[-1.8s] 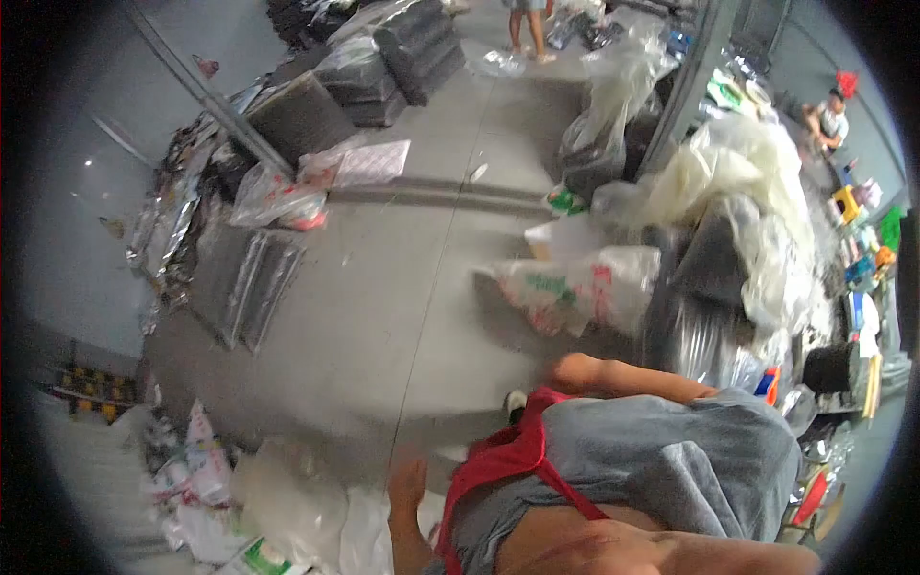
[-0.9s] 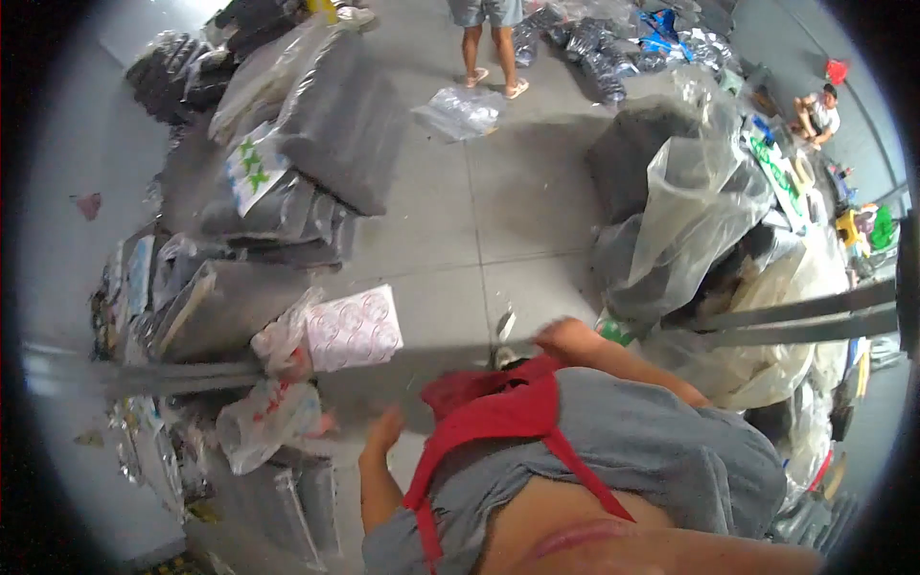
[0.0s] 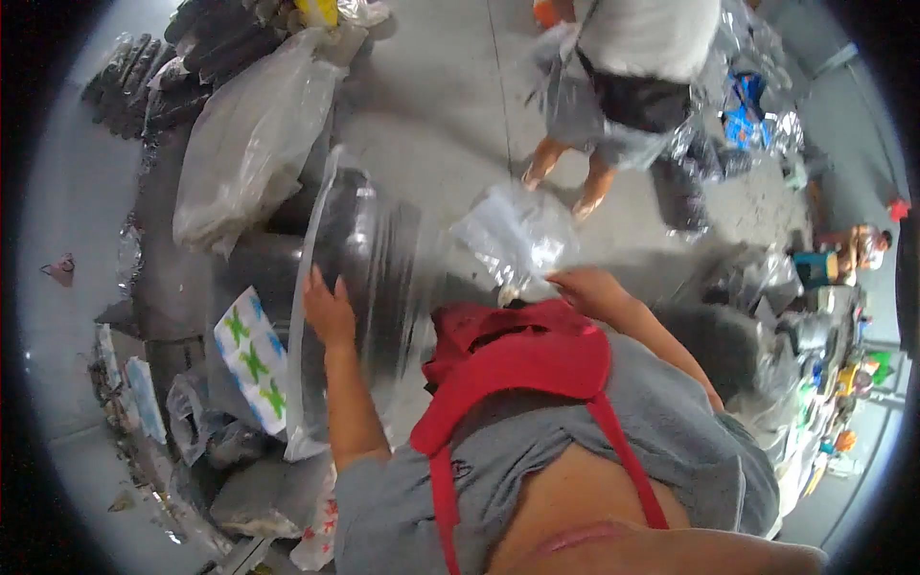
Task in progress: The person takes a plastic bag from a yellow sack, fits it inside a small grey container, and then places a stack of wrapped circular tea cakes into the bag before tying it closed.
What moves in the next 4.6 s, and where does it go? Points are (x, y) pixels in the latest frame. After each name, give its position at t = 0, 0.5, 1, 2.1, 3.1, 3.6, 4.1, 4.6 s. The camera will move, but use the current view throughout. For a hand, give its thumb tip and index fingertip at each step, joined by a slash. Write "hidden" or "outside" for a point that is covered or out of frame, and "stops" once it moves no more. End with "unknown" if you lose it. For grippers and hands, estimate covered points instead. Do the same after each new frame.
yellow woven sack: (316, 11) (316, 11) (316, 11) outside outside outside outside outside
left hand: (333, 281)/(313, 269) (281, 172)/(287, 173) (362, 28)/(361, 29) outside outside outside outside outside
right hand: (564, 294)/(553, 282) (486, 61)/(482, 61) (509, 32)/(511, 37) outside outside/(320, 6) (339, 3)/(337, 6) outside outside

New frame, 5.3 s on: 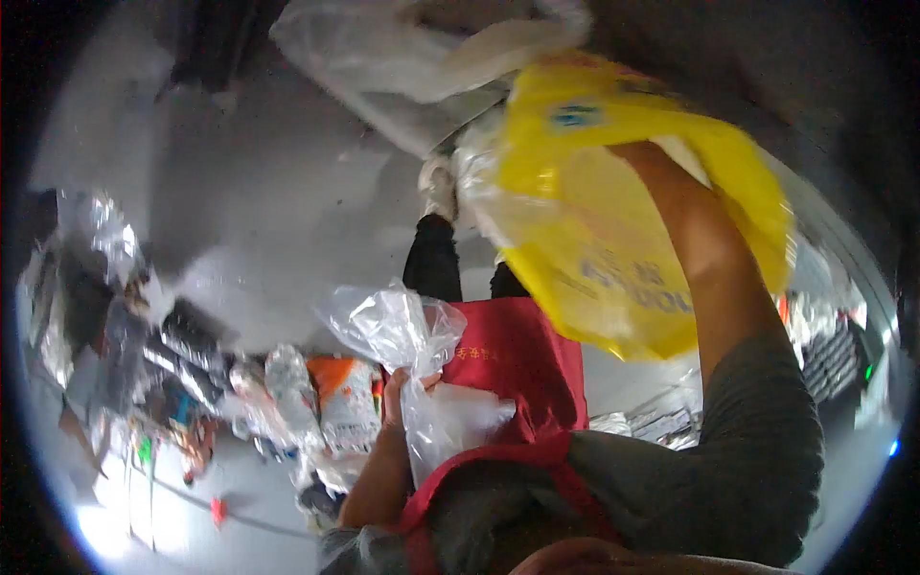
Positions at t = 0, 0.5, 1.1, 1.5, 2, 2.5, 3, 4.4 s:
yellow woven sack: (632, 208) (665, 149) (634, 150) (597, 133) stops
bundle of clear plastic bags: (420, 367) (409, 356) (402, 399) (318, 433) (271, 435) (223, 432) (228, 489) (234, 402)
single clear plastic bag: hidden hidden hidden hidden (832, 168) (776, 247) (708, 237) (775, 343)
left hand: (394, 369)/(431, 368) (391, 357)/(424, 347) (377, 406)/(412, 390) (309, 441)/(312, 420) (266, 440)/(270, 421) (215, 442)/(218, 422) (232, 504)/(224, 472) (236, 426)/(228, 412)
right hand: (603, 141)/(605, 137) (605, 114)/(603, 101) (747, 265)/(744, 246) unknown

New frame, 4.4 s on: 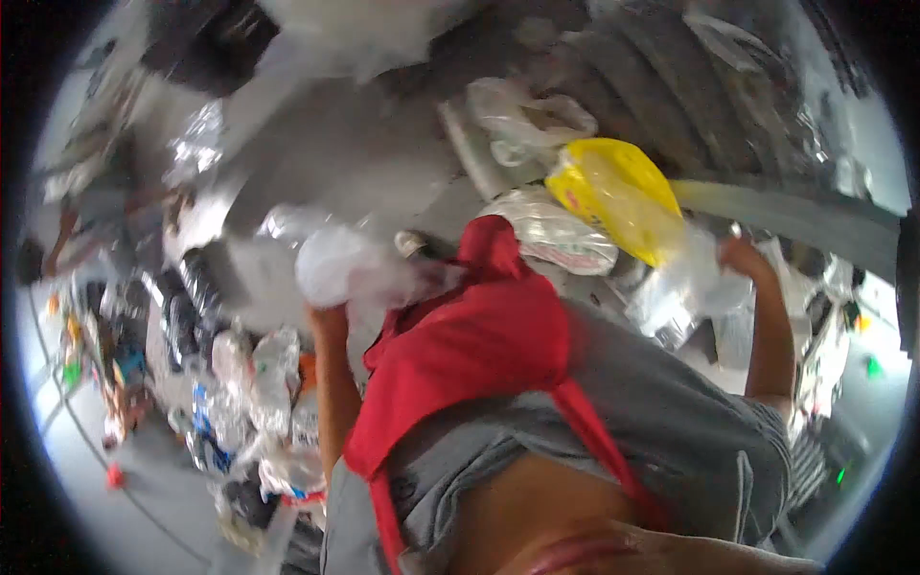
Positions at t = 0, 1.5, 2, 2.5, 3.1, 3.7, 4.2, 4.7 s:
bundle of clear plastic bags: (352, 266) (107, 157) (102, 122) (100, 150) hidden hidden hidden hidden
single clear plastic bag: (690, 270) (86, 123) (101, 72) hidden hidden hidden hidden hidden
left hand: (334, 288)/(333, 275) (105, 164)/(111, 163) (96, 136)/(100, 133) (106, 132)/(110, 133) unknown
right hand: (724, 267)/(729, 249) (83, 119)/(85, 115) unknown

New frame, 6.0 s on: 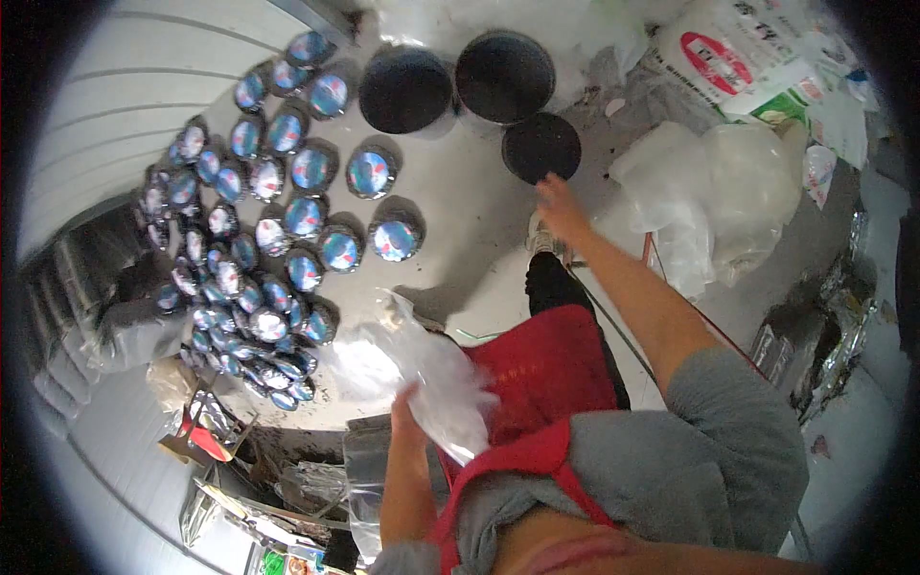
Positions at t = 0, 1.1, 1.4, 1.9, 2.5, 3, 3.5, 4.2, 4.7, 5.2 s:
bundle of clear plastic bags: (410, 374) (346, 372) (345, 366) (274, 320) (274, 325) (301, 366) (300, 353) (303, 350) (304, 338) (313, 356)
grey cylindrical container: (505, 78) (505, 78) (504, 79) (504, 82) (503, 86) (512, 91) (500, 111) (486, 137) (423, 187) (315, 190)
left hand: (413, 385)/(428, 374) (334, 381)/(347, 361) (331, 375)/(341, 359) (267, 333)/(268, 320) (260, 350)/(261, 333) (288, 400)/(286, 388) (295, 369)/(292, 357) (293, 361)/(297, 346) (299, 343)/(301, 330) (304, 383)/(299, 372)
right hand: (543, 206)/(541, 186) (445, 231)/(454, 204) (380, 212)/(397, 179) (293, 205)/(295, 198) (489, 101)/(503, 77) (513, 110)/(522, 94) (488, 141)/(498, 124) (466, 192)/(469, 183) (417, 227)/(422, 206) (290, 202)/(289, 185)

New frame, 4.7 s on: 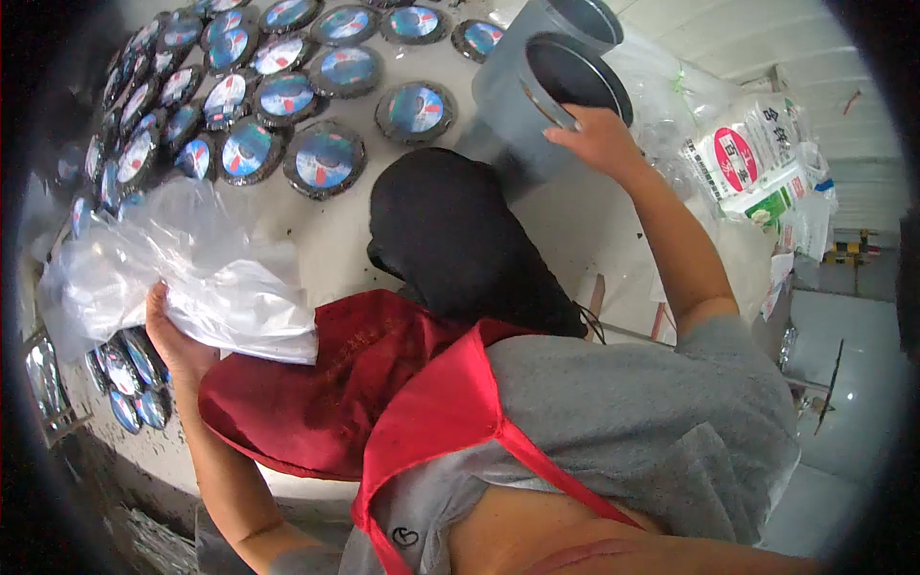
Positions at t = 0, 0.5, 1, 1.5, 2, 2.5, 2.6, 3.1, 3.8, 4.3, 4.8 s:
bundle of clear plastic bags: (180, 280) (178, 343) (214, 423) (192, 444) (107, 348) hidden hidden hidden hidden hidden hidden
single clear plastic bag: hidden hidden hidden hidden (348, 12) (383, 41) (306, 110) (248, 166) (244, 157) (249, 146) (172, 216)
grey cylindrical container: (546, 112) (344, 79) (348, 157) (204, 231) (198, 234) stops
left hand: (165, 285)/(183, 260) (140, 389)/(139, 362) (204, 445)/(202, 428) (195, 452)/(196, 435) unknown
right hand: (549, 136)/(556, 121) (350, 21)/(359, 13) (364, 154)/(373, 119) (232, 293)/(182, 293) outside (369, 45)/(354, 46) (329, 129)/(290, 118) (256, 155)/(222, 120) (307, 73)/(281, 67) (322, 67)/(296, 61) (475, 144)/(464, 130)

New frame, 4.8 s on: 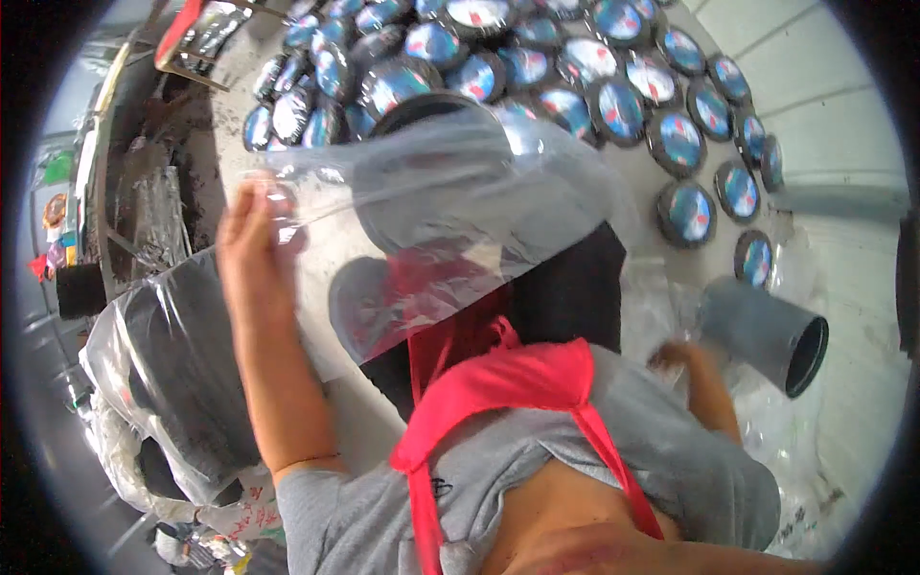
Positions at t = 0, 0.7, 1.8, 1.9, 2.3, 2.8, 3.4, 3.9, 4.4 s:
single clear plastic bag: (438, 208) (288, 346) (436, 203) (422, 166) (456, 244) (527, 255) (412, 203) (394, 259) (386, 283)
grey cylindrical container: (438, 172) (476, 170) (423, 184) (423, 184) (474, 235) (531, 249) (416, 203) (397, 263) (389, 284)
left hand: (264, 195)/(268, 174) (243, 306)/(250, 298) (390, 298)/(396, 267) (388, 247)/(402, 252) (384, 255)/(413, 260) (423, 249)/(430, 275) (379, 221)/(382, 209) (385, 260)/(389, 253) (297, 199)/(295, 192)
right hand: (659, 328)/(666, 307) (480, 200)/(480, 197) (552, 95)/(546, 107) (517, 52)/(513, 64) (567, 212)/(558, 223) (604, 250)/(591, 239) (457, 160)/(446, 160) (460, 167)/(454, 164) (526, 180)/(481, 148)

